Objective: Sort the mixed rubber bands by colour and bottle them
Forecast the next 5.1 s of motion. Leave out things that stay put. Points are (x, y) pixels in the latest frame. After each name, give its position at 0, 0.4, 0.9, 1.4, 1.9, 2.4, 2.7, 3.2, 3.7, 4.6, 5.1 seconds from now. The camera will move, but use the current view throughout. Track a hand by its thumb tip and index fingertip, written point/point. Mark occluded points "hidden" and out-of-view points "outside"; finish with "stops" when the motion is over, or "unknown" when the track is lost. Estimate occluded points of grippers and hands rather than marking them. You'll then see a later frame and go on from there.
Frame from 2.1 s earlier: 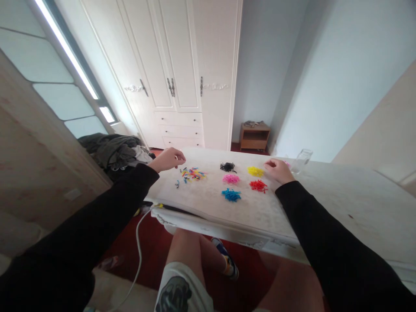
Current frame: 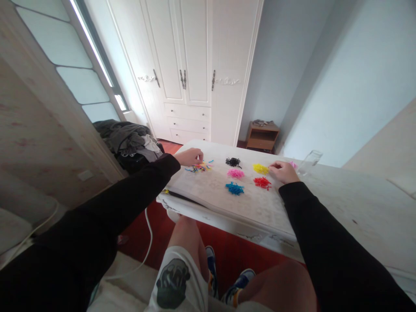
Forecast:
yellow rubber band: hidden (215, 162) (253, 167) (265, 166) hidden hidden hidden hidden hidden hidden hidden
blue rubber band: hidden hidden hidden hidden hidden (225, 162) (236, 180) hidden hidden hidden hidden
blue rubber band: hidden hidden hidden hidden hidden hidden hidden hidden hidden (215, 162) (231, 181)
left hand: (201, 162)/(200, 162) (215, 162)/(214, 162) (251, 170)/(252, 164) (234, 156)/(232, 155) (212, 161)/(212, 161) (223, 161)/(223, 164) (236, 179)/(235, 182) (209, 154)/(210, 157) (199, 159)/(201, 160) (214, 161)/(214, 161) (230, 181)/(231, 181)
right hand: (271, 168)/(269, 169) (270, 166)/(269, 168) (253, 170)/(253, 167) (262, 164)/(265, 164) (268, 166)/(269, 166) stops

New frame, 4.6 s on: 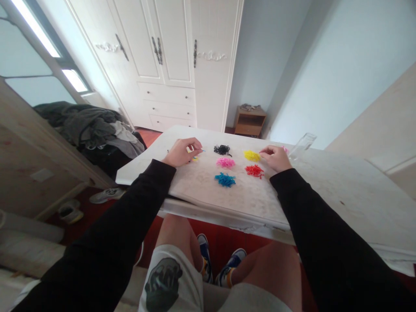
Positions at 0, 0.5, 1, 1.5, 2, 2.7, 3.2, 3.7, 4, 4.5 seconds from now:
blue rubber band: (202, 151) (221, 172) hidden hidden hidden hidden hidden hidden hidden hidden
left hand: (201, 150)/(200, 149) (219, 172)/(221, 172) (189, 142)/(190, 143) (193, 155)/(195, 154) (193, 155)/(191, 157) (196, 156)/(195, 158) (190, 149)/(189, 151) (189, 156)/(185, 156) (190, 157)/(186, 156) (190, 149)/(187, 152)

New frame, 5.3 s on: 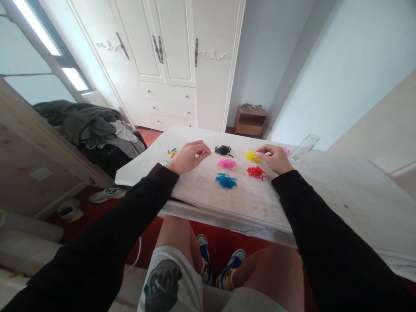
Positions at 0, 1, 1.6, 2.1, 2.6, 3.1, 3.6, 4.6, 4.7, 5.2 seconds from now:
yellow rubber band: (211, 153) (237, 164) (236, 166) (237, 166) (237, 167) (236, 166) (238, 164) (238, 164) (240, 162) (244, 160)
left hand: (209, 154)/(209, 157) (235, 165)/(235, 166) (234, 165)/(233, 168) (233, 164)/(233, 167) (234, 166)/(232, 168) (234, 166)/(233, 168) (233, 164)/(232, 165) (233, 170)/(233, 170) (232, 170)/(233, 171) (232, 171)/(233, 174)
right hand: (256, 154)/(257, 156) (239, 166)/(237, 164) (239, 166)/(237, 168) (239, 167)/(237, 166) (238, 168)/(237, 168) (237, 168)/(236, 165) (240, 165)/(240, 166) (238, 166)/(241, 166) (240, 164)/(242, 164) (243, 162)/(245, 162)

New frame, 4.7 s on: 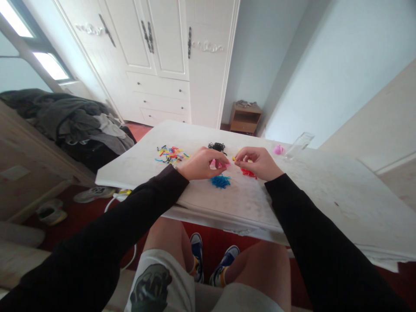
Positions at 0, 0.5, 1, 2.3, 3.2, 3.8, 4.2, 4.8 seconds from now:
yellow rubber band: (234, 160) (238, 158) (246, 154) hidden hidden hidden hidden hidden
red rubber band: hidden hidden hidden hidden (181, 151) (182, 143) (211, 143) (239, 149)
left hand: (225, 168)/(227, 169) (226, 170)/(226, 173) (215, 159)/(217, 160) (175, 151)/(176, 151) (180, 151)/(177, 150) (181, 145)/(179, 143) (212, 142)/(209, 140) (238, 148)/(240, 144)
right hand: (234, 163)/(236, 163) (237, 160)/(239, 160) (247, 152)/(249, 153) (257, 152)/(257, 153) (257, 152)/(256, 154) (256, 153)/(256, 154) (253, 151)/(253, 152) (241, 151)/(243, 152)

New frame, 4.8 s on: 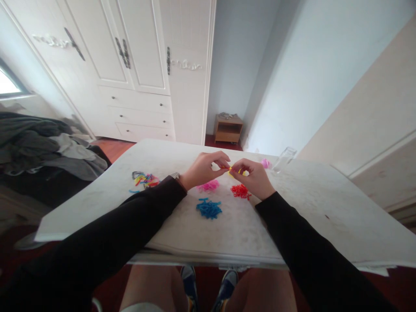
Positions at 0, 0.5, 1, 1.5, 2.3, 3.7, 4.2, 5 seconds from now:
red rubber band: (228, 170) (230, 172) (228, 174) (230, 171) (247, 185) hidden hidden hidden
yellow rubber band: (230, 170) (230, 170) (229, 170) (229, 172) (226, 171) (231, 174) (234, 173) (246, 170)
left hand: (227, 169)/(228, 164) (229, 175)/(228, 166) (229, 176)/(230, 165) (226, 175)/(229, 165) (223, 172)/(227, 162) (228, 177)/(231, 167) (229, 176)/(231, 166) (211, 162)/(217, 155)
right hand: (230, 172)/(232, 172) (231, 173)/(229, 171) (231, 175)/(229, 176) (232, 172)/(231, 173) (248, 187)/(247, 188) (232, 179)/(233, 177) (237, 173)/(237, 174) (245, 170)/(246, 168)

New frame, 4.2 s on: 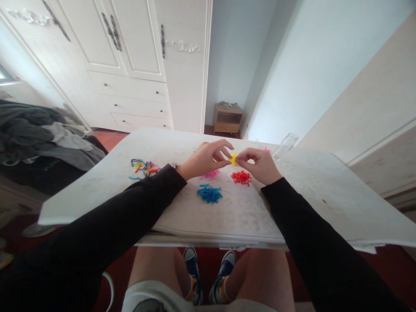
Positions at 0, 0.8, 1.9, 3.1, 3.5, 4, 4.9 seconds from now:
yellow rubber band: (234, 159) (246, 157) hidden hidden hidden hidden hidden
black rubber band: hidden hidden hidden (173, 149) (218, 139) (229, 159) (210, 152)
blue rubber band: hidden hidden hidden hidden (220, 139) (231, 160) (239, 159)
left hand: (229, 162)/(231, 151) (211, 148)/(217, 141) (143, 163)/(139, 162) (178, 148)/(174, 146) (222, 143)/(217, 138) (230, 161)/(229, 155) (207, 150)/(210, 151)
right hand: (237, 159)/(237, 160) (245, 157)/(246, 156) (250, 155)/(250, 155) (248, 156)/(247, 156) (245, 154)/(245, 155) (234, 160)/(232, 161) (242, 158)/(242, 160)

